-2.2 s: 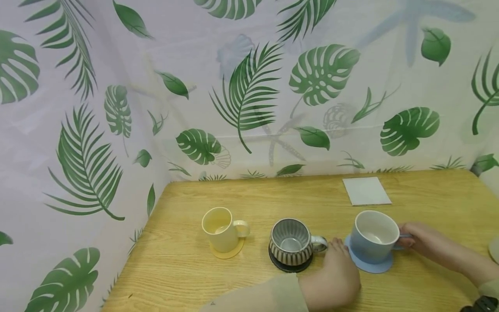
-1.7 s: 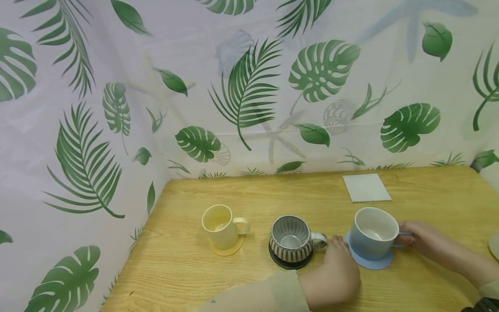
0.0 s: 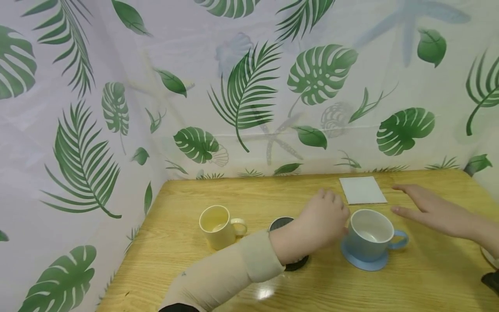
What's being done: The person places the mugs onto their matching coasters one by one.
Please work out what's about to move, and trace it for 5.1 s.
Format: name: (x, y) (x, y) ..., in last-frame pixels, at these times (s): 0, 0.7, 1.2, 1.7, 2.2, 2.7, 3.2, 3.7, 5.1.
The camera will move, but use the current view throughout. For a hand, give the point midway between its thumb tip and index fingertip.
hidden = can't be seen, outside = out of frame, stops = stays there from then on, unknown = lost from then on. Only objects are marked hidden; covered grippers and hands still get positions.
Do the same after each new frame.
white square coaster: (363, 190) (363, 190) (363, 190) (363, 190) (363, 190) (363, 189) (363, 190) (364, 192) (388, 207)
left hand: (343, 215) (334, 189) (335, 180) (338, 175) (344, 182) (349, 195) (349, 200) (348, 200) (358, 206)
right hand: (386, 192) (389, 182) (389, 178) (385, 178) (379, 183) (372, 188) (371, 190) (374, 191) (399, 209)

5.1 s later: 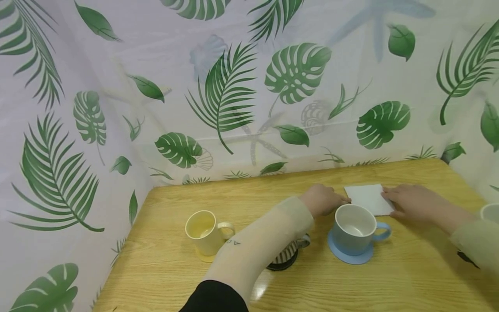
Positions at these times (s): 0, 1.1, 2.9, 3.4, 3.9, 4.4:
white square coaster: (370, 200) (377, 206) (378, 206) (386, 214) (397, 222) (405, 226)
left hand: (342, 201) (347, 202) (354, 196) (356, 203) (347, 192) (372, 194)
right hand: (382, 201) (391, 206) (385, 204) (394, 213) (405, 222) (414, 227)

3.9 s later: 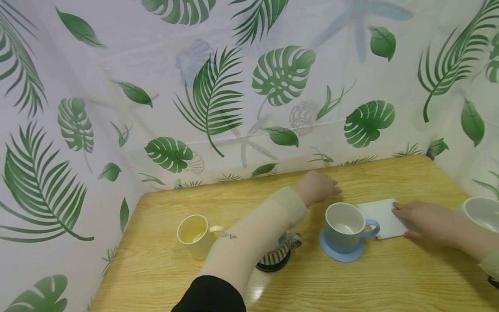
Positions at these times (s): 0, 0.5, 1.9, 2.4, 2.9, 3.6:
white square coaster: (385, 218) (394, 222) stops
left hand: (337, 190) (361, 192) (395, 235) (396, 234) (394, 244) (389, 244)
right hand: (393, 218) (402, 222) (406, 224) stops

